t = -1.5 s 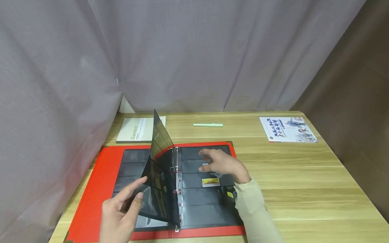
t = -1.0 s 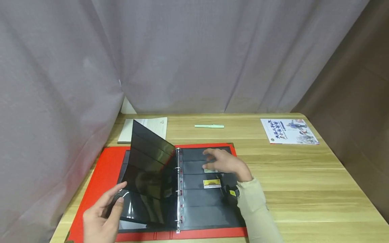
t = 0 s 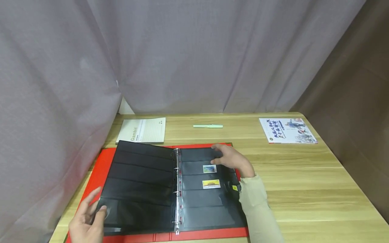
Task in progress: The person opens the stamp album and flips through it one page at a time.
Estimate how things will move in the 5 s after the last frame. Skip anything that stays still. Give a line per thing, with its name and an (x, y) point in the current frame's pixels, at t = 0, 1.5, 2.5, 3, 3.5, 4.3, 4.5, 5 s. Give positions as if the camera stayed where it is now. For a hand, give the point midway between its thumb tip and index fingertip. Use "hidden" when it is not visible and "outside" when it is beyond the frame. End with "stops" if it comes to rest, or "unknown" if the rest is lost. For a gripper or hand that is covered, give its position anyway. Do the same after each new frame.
left hand: (111, 196) (114, 209) (135, 193) (157, 189) (160, 192) stops
right hand: (218, 154) (224, 159) (224, 163) (223, 165) (223, 165) (230, 158) (235, 159) (241, 165)

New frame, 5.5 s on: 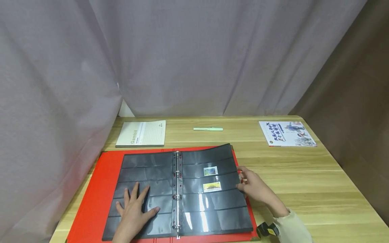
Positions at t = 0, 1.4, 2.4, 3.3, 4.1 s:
black album page with two stamps: (212, 188) (212, 182) (207, 179) (197, 179) (187, 182)
right hand: (242, 175) (243, 161) (230, 156) (209, 149) (189, 148)

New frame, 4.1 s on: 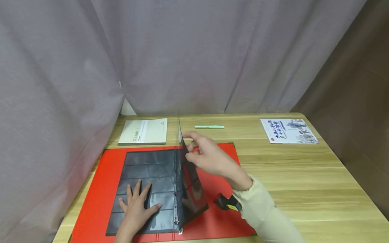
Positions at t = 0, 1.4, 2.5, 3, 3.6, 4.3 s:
black album page with two stamps: (188, 179) (170, 170) (160, 177) (152, 179) (148, 183) (144, 186)
left hand: (163, 193) (169, 171) (148, 179) (139, 186) (120, 192) (115, 197)
right hand: (190, 145) (166, 147) (194, 147) (213, 143) (227, 141) (233, 141)

